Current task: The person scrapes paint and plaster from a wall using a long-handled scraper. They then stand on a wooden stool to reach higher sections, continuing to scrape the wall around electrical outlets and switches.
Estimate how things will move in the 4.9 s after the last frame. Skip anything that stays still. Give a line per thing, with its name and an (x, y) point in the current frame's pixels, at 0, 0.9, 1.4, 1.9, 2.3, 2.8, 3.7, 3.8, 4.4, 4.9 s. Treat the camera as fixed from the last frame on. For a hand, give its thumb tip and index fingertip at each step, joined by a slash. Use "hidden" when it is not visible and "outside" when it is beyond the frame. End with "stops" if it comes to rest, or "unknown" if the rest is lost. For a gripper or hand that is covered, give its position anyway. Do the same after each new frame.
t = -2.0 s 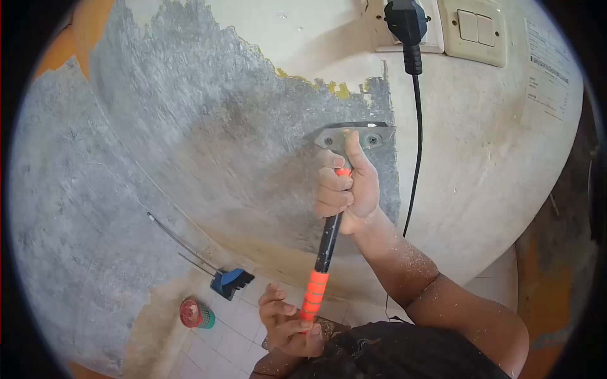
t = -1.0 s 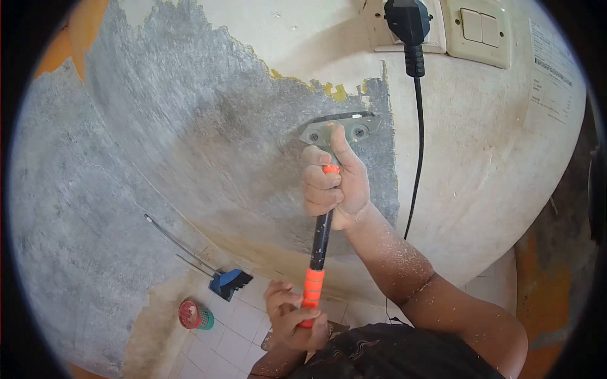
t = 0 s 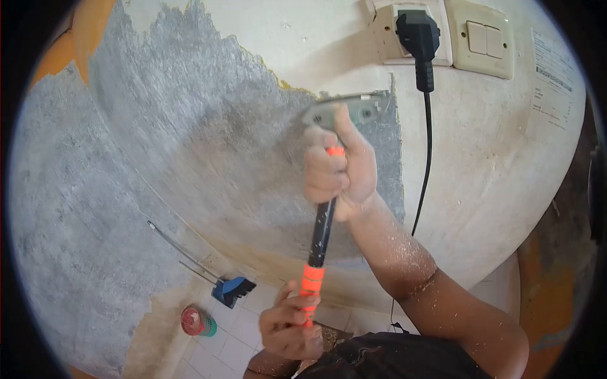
long-handled scraper with orange and black handle: (325, 213) (344, 228) (345, 215) (345, 224) (347, 224) (344, 222) (326, 230) (335, 239) (334, 234) (332, 222)
left hand: (324, 319)/(314, 328) (339, 313)/(330, 322) (352, 306)/(342, 316) (335, 323)/(323, 327) (334, 320)/(322, 326) (330, 319)/(317, 320) (315, 354)/(295, 356) (341, 340)/(327, 345) (334, 302)/(330, 283) (340, 321)/(333, 293)
right hand: (345, 115)/(341, 145) (360, 131)/(356, 159) (353, 112)/(349, 144) (362, 120)/(352, 150) (363, 118)/(359, 150) (364, 118)/(356, 149) (350, 116)/(346, 145) (353, 126)/(351, 157) (318, 197)/(333, 182) (345, 132)/(335, 154)

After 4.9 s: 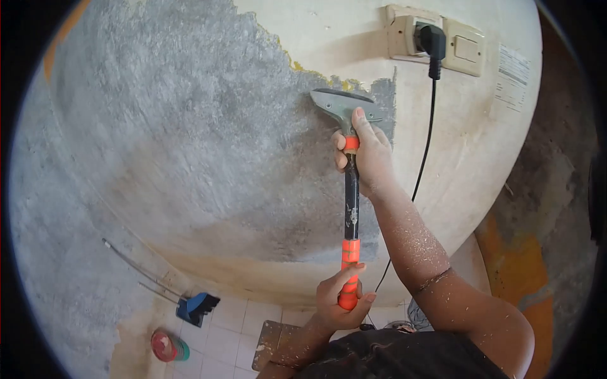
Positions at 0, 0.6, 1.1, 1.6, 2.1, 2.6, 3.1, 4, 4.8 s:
long-handled scraper with orange and black handle: (352, 192) (355, 174) (357, 181) (353, 177) (360, 171) (366, 193) (358, 172) (364, 184) (363, 196)
left hand: (368, 293)/(357, 265) (383, 279)/(372, 267) (392, 290)/(375, 284) (392, 284)/(373, 281) (398, 290)/(378, 287) (400, 291)/(383, 298) (388, 276)/(369, 285) (397, 296)/(378, 297) (403, 292)/(383, 307)
right hand: (361, 110)/(345, 131) (360, 100)/(338, 118) (357, 109)/(338, 128) (350, 108)/(332, 127) (357, 96)/(342, 117) (363, 116)/(348, 133) (361, 95)/(344, 111) (371, 107)/(357, 122) (362, 115)/(344, 134)

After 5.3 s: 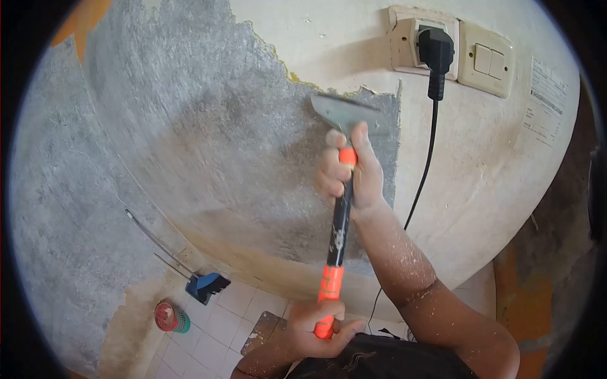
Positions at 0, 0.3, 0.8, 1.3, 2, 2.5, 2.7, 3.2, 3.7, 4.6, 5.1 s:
long-handled scraper with orange and black handle: (341, 213) (343, 224) (339, 217) (343, 225) (362, 221) (361, 222) (359, 218) (354, 203) (353, 212) (367, 189) (366, 204)
left hand: (360, 323)/(340, 321) (361, 327)/(343, 327) (355, 322)/(332, 325) (349, 317)/(345, 302) (366, 311)/(356, 311) (357, 312)/(354, 314) (352, 310)/(352, 311) (345, 299)/(346, 300) (353, 303)/(348, 307) (373, 298)/(368, 299) (372, 305)/(369, 307)
right hand: (367, 125)/(340, 144) (364, 141)/(340, 162) (367, 133)/(342, 149) (370, 145)/(340, 159) (387, 139)/(357, 156) (389, 142)/(360, 159) (389, 134)/(358, 152) (388, 118)/(356, 136) (380, 120)/(351, 141) (382, 98)/(357, 121) (385, 109)/(359, 133)

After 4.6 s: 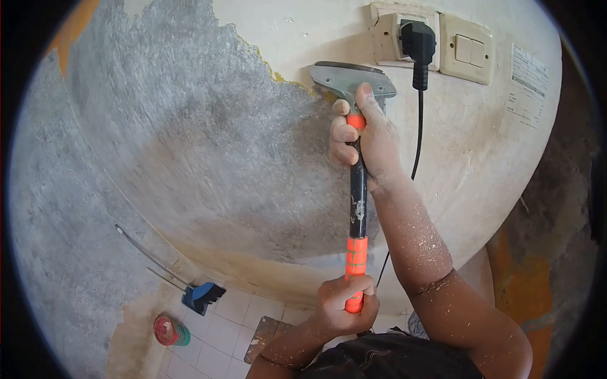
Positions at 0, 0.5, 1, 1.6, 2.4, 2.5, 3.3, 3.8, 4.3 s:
long-handled scraper with orange and black handle: (358, 182) (359, 196) (355, 186) (356, 207) (311, 250) (301, 249) (297, 204) (298, 188) (307, 194)
left hand: (374, 290)/(369, 291) (374, 297)/(371, 299) (367, 295)/(366, 294) (371, 306)/(371, 306) (310, 316)/(298, 292) (303, 312)/(287, 290) (311, 299)/(290, 275) (295, 290)/(284, 267) (299, 297)/(294, 273)
right hand: (367, 92)/(344, 115) (371, 102)/(347, 127) (365, 89)/(342, 114) (360, 114)/(340, 141) (317, 190)/(301, 204) (302, 181)/(288, 198) (293, 129)/(283, 135) (299, 121)/(288, 114) (306, 142)/(298, 133)

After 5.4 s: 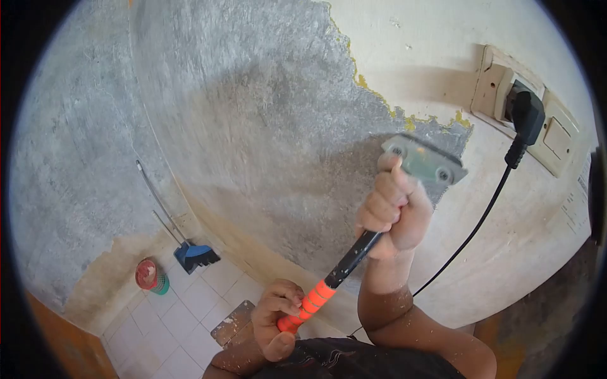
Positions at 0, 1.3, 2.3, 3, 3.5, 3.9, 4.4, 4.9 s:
long-handled scraper with orange and black handle: (366, 241) (371, 216) (350, 244) (343, 241) (329, 202) (331, 194) (322, 199) (315, 218)
left hand: (291, 338)/(297, 311) (297, 317)/(292, 304) (284, 339)/(276, 334) (286, 340)/(277, 338) (261, 307)/(248, 302) (280, 298)/(275, 293) (255, 307)/(252, 304) (268, 317)/(259, 311)
right hand: (403, 170)/(400, 162) (397, 131)/(400, 142) (385, 148)/(389, 170) (375, 142)/(382, 164) (359, 115)/(371, 145) (353, 107)/(363, 126) (346, 93)/(363, 122) (342, 116)/(355, 142)

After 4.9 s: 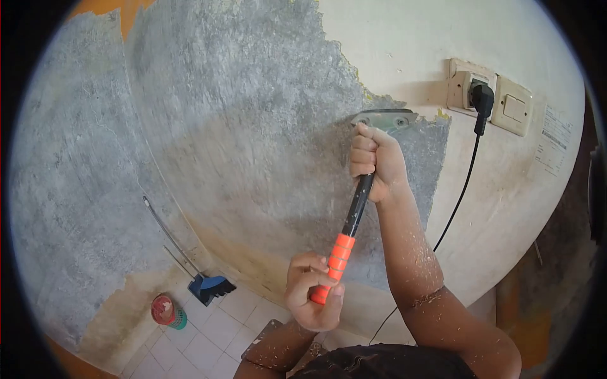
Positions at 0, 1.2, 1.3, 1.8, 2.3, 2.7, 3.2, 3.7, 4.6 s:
long-handled scraper with orange and black handle: (361, 194) (333, 247) (316, 276) (279, 324) (294, 341) (299, 349) (296, 351) (306, 362) (338, 368)
slatted wooden stool: (282, 352) (282, 352) (282, 352) (282, 352) (282, 352) (282, 352) (283, 352) (284, 353) (310, 360)
left hand: (336, 284)/(329, 278) (337, 293)/(331, 285) (326, 315)/(322, 314) (288, 353)/(286, 356) (291, 370)/(286, 369) (267, 365)/(267, 356) (256, 340)/(250, 333) (261, 344)/(259, 338) (294, 346)/(289, 348)
right hand: (363, 125)/(375, 141) (325, 204)/(328, 210) (301, 251)/(303, 254) (273, 325)/(274, 324) (289, 343)/(289, 343) (297, 343)/(301, 345) (294, 353)/(302, 352) (304, 357)/(308, 360) (337, 364)/(342, 365)

